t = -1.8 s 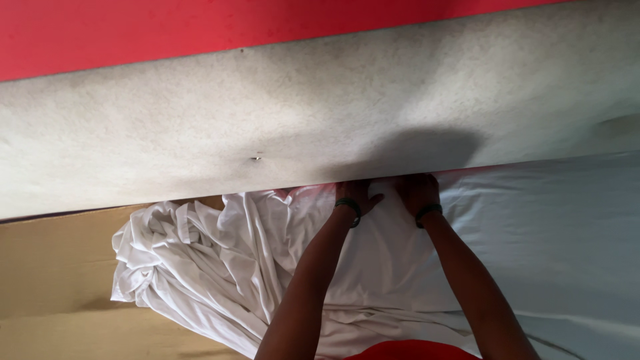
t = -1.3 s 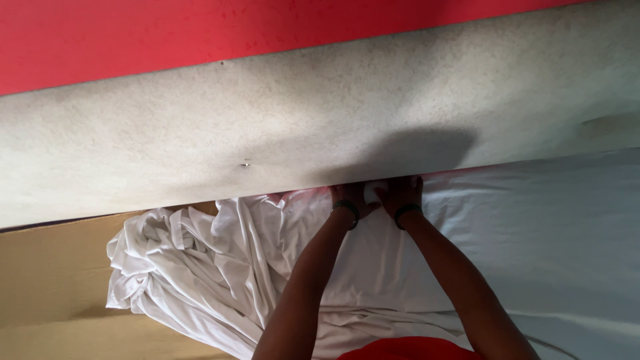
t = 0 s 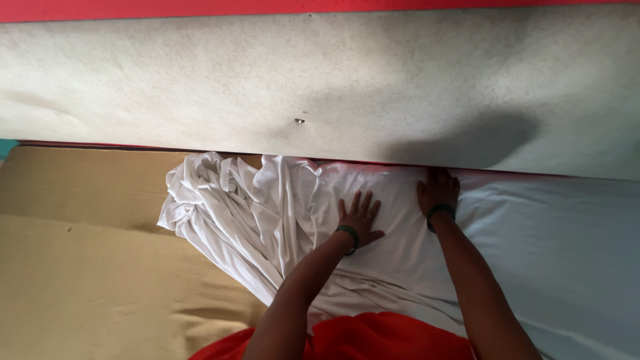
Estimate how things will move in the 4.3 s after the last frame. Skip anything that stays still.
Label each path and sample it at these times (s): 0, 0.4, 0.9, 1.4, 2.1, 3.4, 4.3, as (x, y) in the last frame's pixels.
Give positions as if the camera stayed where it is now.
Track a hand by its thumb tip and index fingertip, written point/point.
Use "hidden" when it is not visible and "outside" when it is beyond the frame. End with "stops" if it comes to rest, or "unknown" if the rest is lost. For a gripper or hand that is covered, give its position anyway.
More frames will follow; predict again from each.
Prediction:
white bed sheet: (395, 255) (397, 256) (385, 254) (356, 247) (359, 240) (390, 256) (382, 252)
left hand: (383, 233)/(378, 200) (378, 242)/(377, 202) (333, 224)/(349, 193) (307, 213)/(316, 184) (305, 210)/(310, 184) (283, 167)/(281, 167) (304, 195)/(303, 179)
right hand: (418, 182)/(432, 165) (419, 183)/(432, 170) (411, 186)/(432, 169) (314, 195)/(327, 170) (317, 192)/(328, 170) (233, 270)/(234, 265) (274, 250)/(273, 250)

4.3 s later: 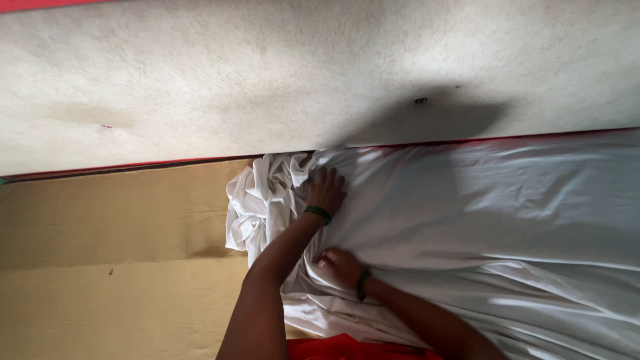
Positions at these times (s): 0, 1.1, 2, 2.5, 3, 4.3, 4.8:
left hand: (345, 195)/(341, 179) (343, 203)/(330, 165) (326, 165)/(321, 155) (331, 172)/(323, 157) (335, 183)/(332, 157) (340, 175)/(339, 161) (350, 182)/(335, 158)
right hand: (324, 257)/(322, 257) (366, 210)/(368, 213) (353, 222)/(361, 221) (354, 219)/(357, 211) (357, 181)/(356, 157) (345, 168)/(349, 165) (356, 174)/(366, 156)

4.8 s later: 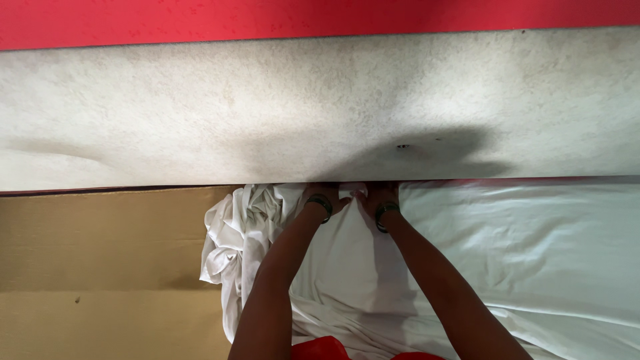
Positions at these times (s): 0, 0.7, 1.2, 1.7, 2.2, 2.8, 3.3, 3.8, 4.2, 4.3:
left hand: (351, 201)/(337, 174) (345, 202)/(334, 174) (338, 206)/(326, 180) (333, 202)/(327, 178) (324, 208)/(321, 186) (302, 184)/(302, 180) (299, 176)/(299, 170) (307, 183)/(304, 177) (303, 187)/(304, 174) (306, 188)/(309, 175)
right hand: (356, 192)/(367, 174) (361, 199)/(374, 178) (384, 192)/(395, 181) (382, 199)/(396, 181) (332, 241)/(334, 212) (334, 217)/(334, 214) (331, 208)/(331, 201) (333, 205)/(331, 203) (333, 204)/(332, 201) (332, 203)/(327, 187)

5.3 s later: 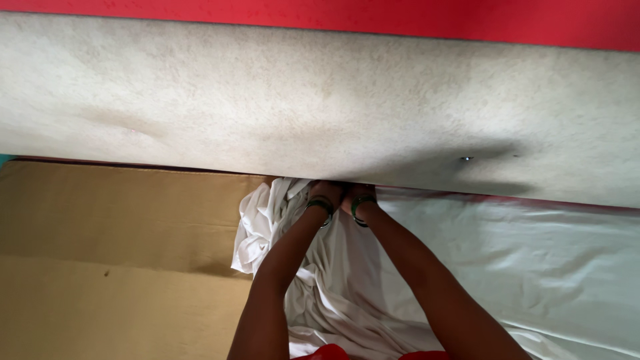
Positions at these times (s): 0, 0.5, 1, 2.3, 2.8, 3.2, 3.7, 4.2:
white bed sheet: (455, 272) (458, 268) (456, 274) (450, 273) (451, 271) (447, 272) (452, 285) (459, 282)
left hand: (340, 194)/(340, 183) (344, 189)/(343, 178) (343, 198)/(345, 192) (363, 200)/(352, 181) (358, 204)/(353, 177) (354, 208)/(352, 185) (354, 210)/(352, 186) (348, 213)/(347, 189)
right hand: (338, 194)/(344, 179) (350, 195)/(352, 182) (349, 195)/(354, 180) (361, 198)/(368, 184) (375, 196)/(381, 178) (372, 197)/(381, 181) (359, 238)/(365, 211) (357, 264)/(359, 235)

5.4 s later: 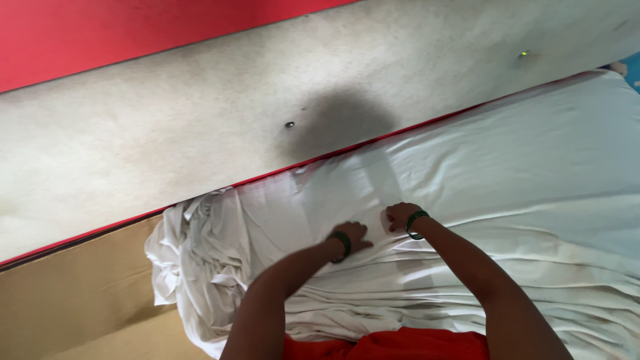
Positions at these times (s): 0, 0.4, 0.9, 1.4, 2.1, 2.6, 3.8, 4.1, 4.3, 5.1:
white bed sheet: (405, 240) (408, 239) (405, 241) (406, 238) (404, 235) (405, 227) (404, 214) (394, 216) (394, 215) (407, 203)
left hand: (371, 247)/(361, 234) (364, 249)/(364, 242) (377, 240)/(367, 233) (404, 241)/(414, 234) (354, 222)/(344, 197) (360, 223)/(343, 198) (358, 228)/(335, 199) (322, 235)/(322, 202) (293, 234)/(286, 201) (339, 215)/(333, 187)
right hand: (391, 231)/(393, 220) (397, 232)/(401, 225) (401, 217)/(400, 207) (425, 217)/(427, 215) (391, 185)/(400, 162) (389, 155)/(405, 135) (338, 196)/(337, 177) (339, 193)/(338, 172) (341, 193)/(342, 171) (340, 201)/(341, 176)

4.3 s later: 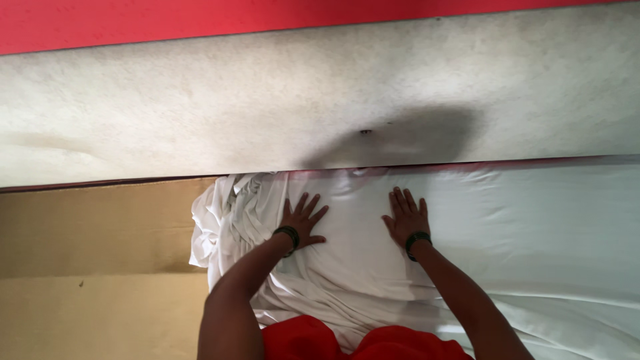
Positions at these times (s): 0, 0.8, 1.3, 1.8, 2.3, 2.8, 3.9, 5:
white bed sheet: (435, 255) (452, 247) (452, 244) (454, 247) (460, 249) (448, 258) (442, 257) (447, 254)
left hand: (326, 242)/(328, 206) (376, 237)/(378, 206) (355, 231)/(352, 199) (322, 215)/(324, 198) (317, 205)/(316, 193) (329, 195)/(326, 184) (324, 189)/(323, 182) (318, 174)/(321, 165)
right hand: (385, 216)/(393, 193) (382, 223)/(389, 197) (368, 221)/(375, 202) (337, 236)/(342, 229) (334, 300)/(332, 276) (277, 306)/(268, 296) (327, 256)/(331, 257) (326, 266)/(328, 264)

